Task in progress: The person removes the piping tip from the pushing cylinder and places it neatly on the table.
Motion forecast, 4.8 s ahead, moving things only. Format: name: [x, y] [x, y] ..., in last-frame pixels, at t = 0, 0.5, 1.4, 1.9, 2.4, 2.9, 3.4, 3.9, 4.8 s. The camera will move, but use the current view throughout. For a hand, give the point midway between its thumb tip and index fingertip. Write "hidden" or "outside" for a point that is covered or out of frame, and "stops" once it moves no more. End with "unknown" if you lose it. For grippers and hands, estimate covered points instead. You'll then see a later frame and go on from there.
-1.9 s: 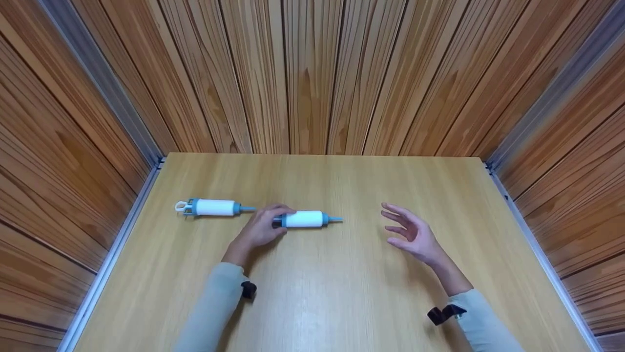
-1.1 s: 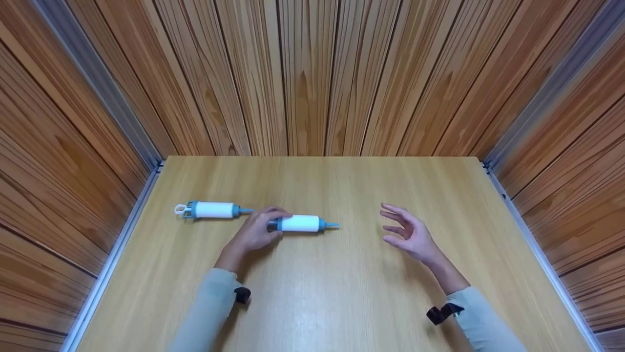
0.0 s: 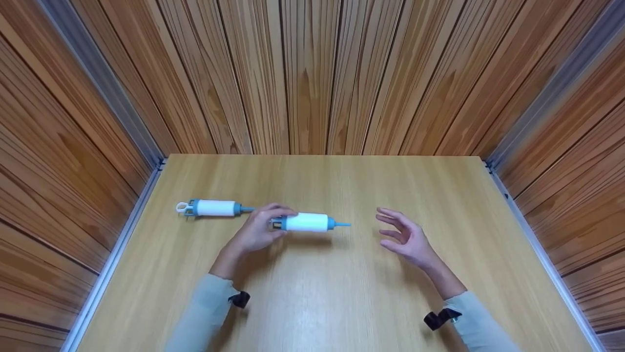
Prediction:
white piping cylinder with blue collar: [301, 222] [306, 220] [316, 220] [319, 222] [324, 222] [325, 225] [328, 227] stops
blue piping tip: [335, 224] [342, 221] [354, 221] [357, 223] [363, 224] [364, 225] [370, 228] stops
left hand: [298, 224] [303, 222] [312, 224] [315, 225] [320, 226] [321, 227] [323, 231] stops
right hand: [386, 227] [382, 226] [377, 223] [371, 224] [366, 227] [364, 228] [367, 230] stops

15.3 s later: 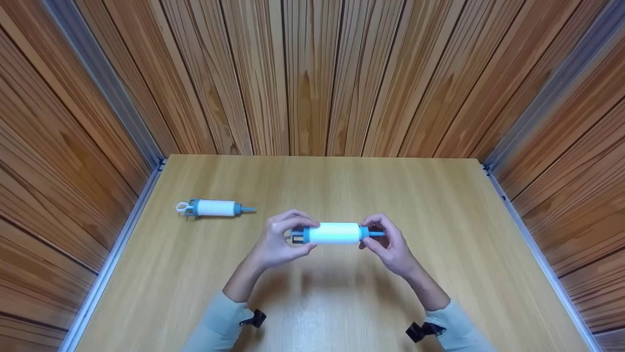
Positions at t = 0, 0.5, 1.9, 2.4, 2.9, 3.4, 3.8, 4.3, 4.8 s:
white piping cylinder with blue collar: [326, 233] [326, 233] [324, 215] [320, 204] [316, 204] [307, 207] [304, 213] stops
left hand: [322, 235] [322, 235] [319, 218] [317, 206] [313, 206] [304, 208] [302, 215] stops

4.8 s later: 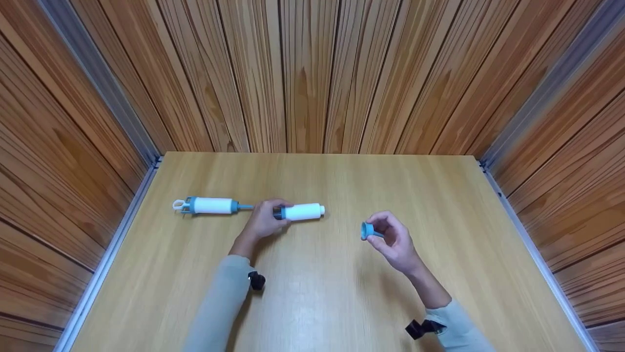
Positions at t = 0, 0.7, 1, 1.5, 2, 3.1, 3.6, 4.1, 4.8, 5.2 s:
blue piping tip: [370, 230] [370, 230] [369, 230] [366, 223] [361, 223] [345, 222] [336, 223] [332, 223] stops
left hand: [296, 214] [296, 211] [297, 212] [297, 210] [298, 211] [321, 217] [329, 224] stops
right hand: [372, 231] [372, 231] [371, 230] [367, 224] [362, 223] [345, 223] [338, 223] [335, 224] [337, 224] [342, 223]

